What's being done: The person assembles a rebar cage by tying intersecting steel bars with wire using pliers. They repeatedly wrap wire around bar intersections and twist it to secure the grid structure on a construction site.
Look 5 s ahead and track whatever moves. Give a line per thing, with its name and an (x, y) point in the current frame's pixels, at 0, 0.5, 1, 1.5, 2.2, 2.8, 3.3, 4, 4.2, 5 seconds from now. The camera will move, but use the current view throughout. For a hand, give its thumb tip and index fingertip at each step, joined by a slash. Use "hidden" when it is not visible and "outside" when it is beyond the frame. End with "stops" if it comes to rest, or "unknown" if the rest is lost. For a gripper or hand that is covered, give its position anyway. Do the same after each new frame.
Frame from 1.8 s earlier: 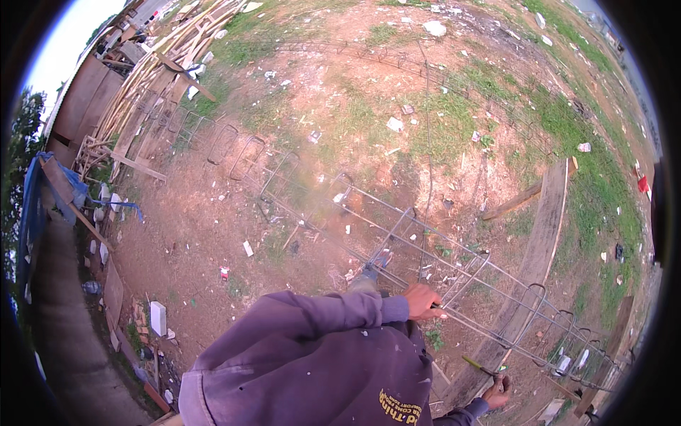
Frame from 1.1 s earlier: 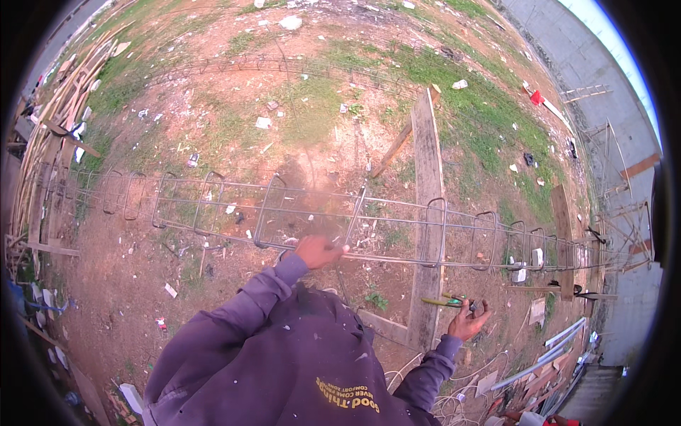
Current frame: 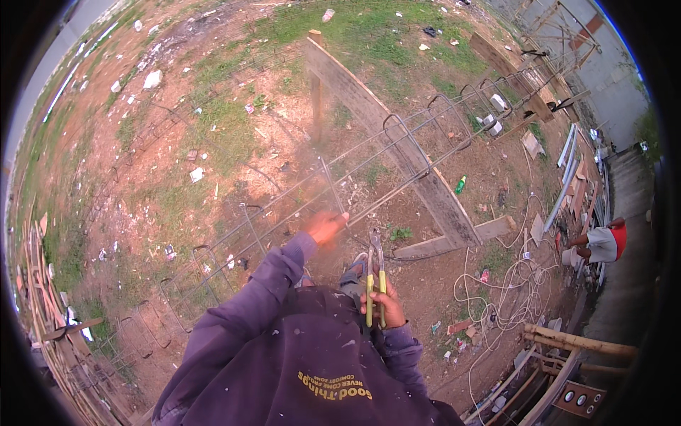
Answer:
pliers with yellow-green handles: (376, 273) (338, 273) (332, 259) (330, 255) (315, 257) (345, 241) (316, 254) (333, 248) (333, 248) (343, 261)
left hand: (345, 216)/(339, 223) (349, 215)/(333, 220) (337, 221)/(321, 219) (329, 217)/(319, 216) (348, 191)/(332, 187) (344, 182)/(328, 184) (354, 184)/(349, 174) (317, 246)/(309, 237) (305, 257)/(299, 250) (311, 254)/(302, 246)
right hand: (373, 295)/(372, 274) (339, 287)/(354, 276) (327, 275)/(346, 262) (339, 269)/(350, 253) (328, 277)/(336, 258) (343, 258)/(357, 244) (333, 269)/(341, 254) (334, 272)/(351, 259) (332, 272)/(350, 261) (345, 278)/(354, 259)

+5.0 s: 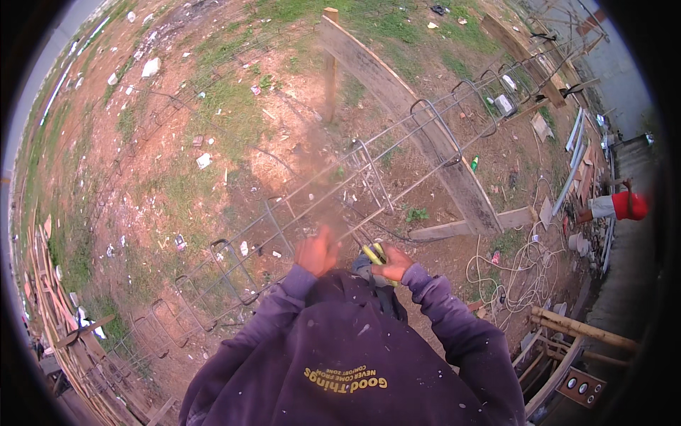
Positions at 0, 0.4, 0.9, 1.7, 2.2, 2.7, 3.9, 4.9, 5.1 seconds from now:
pliers with yellow-green handles: (370, 250) (385, 238) (380, 236) (374, 264) (424, 185) (385, 153) (426, 242) (375, 244) (363, 251)
left hand: (339, 246)/(329, 237) (340, 245)/(331, 235) (339, 245)/(327, 243) (333, 245)/(323, 238) (383, 159)/(384, 170) (371, 183)/(384, 194) (287, 240)/(296, 240) (267, 234)/(280, 246) (269, 236)/(282, 248)
right hand: (374, 268)/(381, 247) (373, 256)/(380, 244) (375, 262)/(382, 246) (381, 286)/(387, 269) (420, 205)/(423, 194) (390, 163)/(383, 141) (447, 260)/(443, 246) (375, 246)/(372, 250) (378, 246)/(373, 251)

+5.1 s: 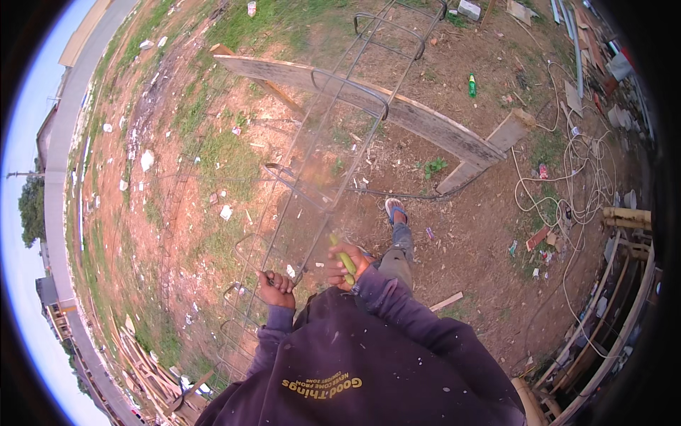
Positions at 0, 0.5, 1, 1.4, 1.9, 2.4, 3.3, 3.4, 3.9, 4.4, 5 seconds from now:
pliers with yellow-green handles: (340, 251) (407, 211) (482, 88) (444, 134) (450, 119) (432, 132) stops
left hand: (256, 270)/(271, 276) (301, 258)/(286, 246) (333, 223)/(328, 219) (340, 208)/(333, 216) (342, 203)/(340, 215) (326, 214)/(326, 209) (326, 215)/(330, 216) (323, 212)/(328, 213) (316, 221)/(317, 211) (325, 204)/(333, 221) (333, 200)/(338, 218)
right hand: (345, 245)/(342, 251) (397, 221)/(397, 226) (482, 90)/(487, 83) (434, 138)/(437, 144) (447, 124)/(455, 128) (395, 222)/(390, 224) (355, 224)/(353, 218) (353, 228)/(352, 228) (346, 224)/(342, 225) (347, 222)/(340, 221) (353, 224)/(353, 221)

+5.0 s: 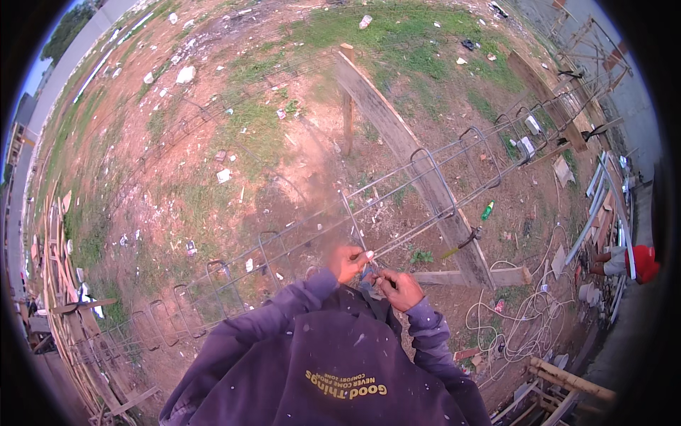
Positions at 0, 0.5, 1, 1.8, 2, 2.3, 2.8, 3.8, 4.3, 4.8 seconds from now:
pliers with yellow-green handles: (462, 245) (462, 245) (462, 245) (462, 245) (462, 245) (462, 245) (483, 227) (413, 268) (412, 277) (419, 281)
right hand: (379, 281)/(377, 277) (377, 249)/(379, 237) (389, 259)/(394, 256) (371, 292)/(373, 288) (395, 253)/(399, 256) (373, 296)/(376, 296) (492, 219)/(502, 221) (426, 281)/(413, 253) (425, 289)/(418, 256) (420, 295)/(415, 280)

